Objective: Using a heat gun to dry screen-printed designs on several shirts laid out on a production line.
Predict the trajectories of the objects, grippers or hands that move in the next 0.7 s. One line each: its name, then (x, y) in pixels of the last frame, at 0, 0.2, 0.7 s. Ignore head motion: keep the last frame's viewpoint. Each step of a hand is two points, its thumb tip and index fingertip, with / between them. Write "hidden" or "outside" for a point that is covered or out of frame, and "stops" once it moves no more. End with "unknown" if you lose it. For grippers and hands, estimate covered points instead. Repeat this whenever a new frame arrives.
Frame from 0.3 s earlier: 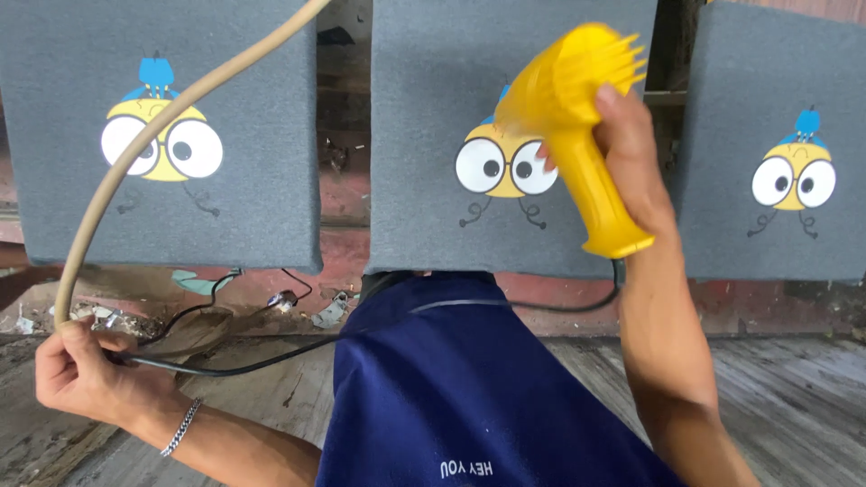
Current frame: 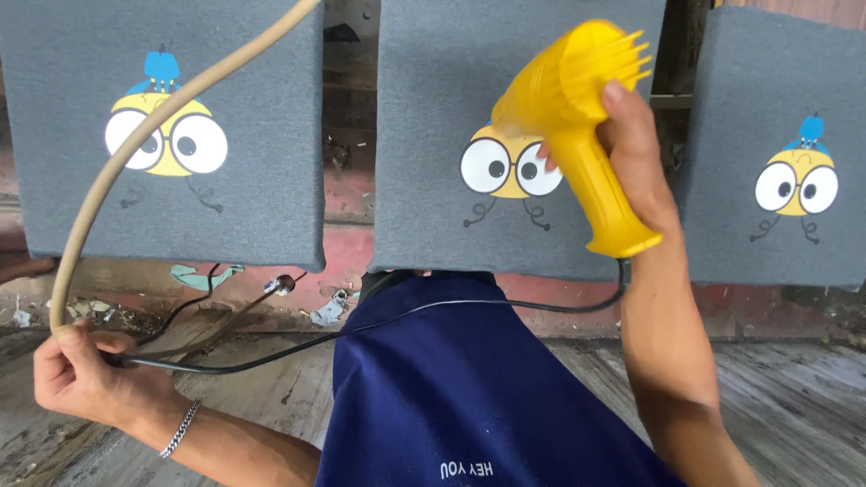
yellow heat gun: (574, 114) (572, 126) (541, 110)
beige and black power cable: (61, 321) (56, 329) (66, 344)
left hand: (75, 327)/(92, 332) (69, 334)/(88, 334) (76, 349)/(98, 351)
right hand: (609, 90)/(555, 97) (597, 106)/(553, 112) (560, 93)/(519, 98)

